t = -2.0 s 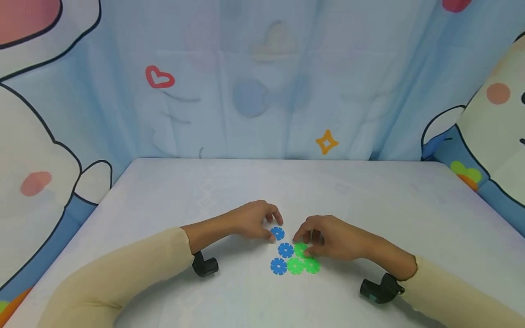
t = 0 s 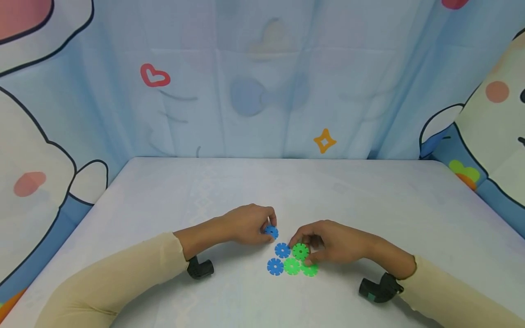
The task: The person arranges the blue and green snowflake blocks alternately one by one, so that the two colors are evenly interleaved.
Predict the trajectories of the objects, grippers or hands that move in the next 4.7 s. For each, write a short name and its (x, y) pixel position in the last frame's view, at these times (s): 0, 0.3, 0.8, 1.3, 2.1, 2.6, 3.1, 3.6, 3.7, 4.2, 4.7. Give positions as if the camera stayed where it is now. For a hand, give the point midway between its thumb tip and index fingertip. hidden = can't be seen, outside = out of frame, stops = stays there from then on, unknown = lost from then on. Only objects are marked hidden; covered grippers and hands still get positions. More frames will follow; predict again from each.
blue snowflake block: (272, 232) (272, 231) (272, 231) (273, 231) (269, 206) (261, 200) (255, 209) (255, 216) stops
green snowflake block: (300, 251) (299, 250) (297, 248) (298, 250) (291, 206) (274, 195) (270, 207) (269, 215) stops
left hand: (288, 230) (289, 229) (289, 229) (289, 230) (285, 205) (278, 199) (271, 209) (272, 215) stops
right hand: (310, 254) (310, 250) (309, 247) (310, 250) (303, 206) (288, 195) (285, 206) (283, 214) stops

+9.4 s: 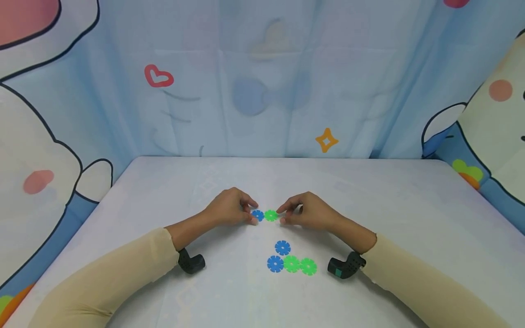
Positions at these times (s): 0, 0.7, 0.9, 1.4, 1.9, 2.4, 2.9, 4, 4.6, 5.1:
green snowflake block: (292, 264) (292, 264) (291, 263) (291, 263) (291, 264) (291, 265) (290, 265) (291, 269) (289, 261) (288, 233)
left hand: (273, 213) (287, 213) stops
right hand: (294, 217) (305, 254) (303, 261) (302, 263) (304, 264) (303, 263) (303, 264) (303, 268) (300, 259) (301, 232)

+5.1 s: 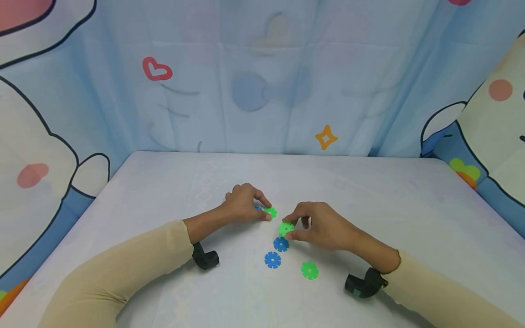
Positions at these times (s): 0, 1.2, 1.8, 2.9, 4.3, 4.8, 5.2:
green snowflake block: (286, 230) (285, 212) (284, 212) (284, 212) (287, 216) (291, 225) (295, 236)
right hand: (299, 229) (298, 210) (297, 211) (297, 212) (300, 215) (304, 224) (308, 236)

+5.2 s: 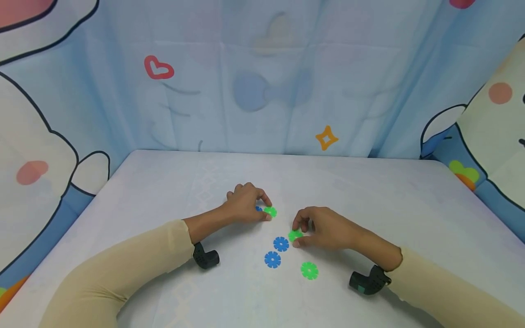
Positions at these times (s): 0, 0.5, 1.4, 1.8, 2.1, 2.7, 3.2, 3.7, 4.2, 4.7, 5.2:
blue snowflake block: (281, 244) (281, 244) (282, 245) (282, 245) (282, 246) (286, 211) stops
right hand: (307, 236) (292, 244) (293, 245) (292, 245) (292, 245) (298, 212) (297, 210) (296, 211) (296, 211) (299, 211) (313, 241)

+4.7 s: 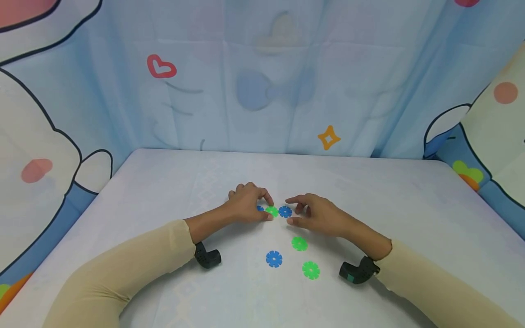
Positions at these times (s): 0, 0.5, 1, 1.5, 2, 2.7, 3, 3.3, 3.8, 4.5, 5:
green snowflake block: (299, 243) (299, 243) (301, 245) (301, 245) (301, 245) (299, 247) (299, 246) (300, 247) (300, 246) (300, 216) (299, 211)
left hand: (286, 210) (290, 209) (299, 210) stops
right hand: (301, 211) (314, 240) (313, 244) (312, 244) (313, 245) (312, 246) (312, 246) (312, 246) (310, 245) (311, 216) (312, 210)

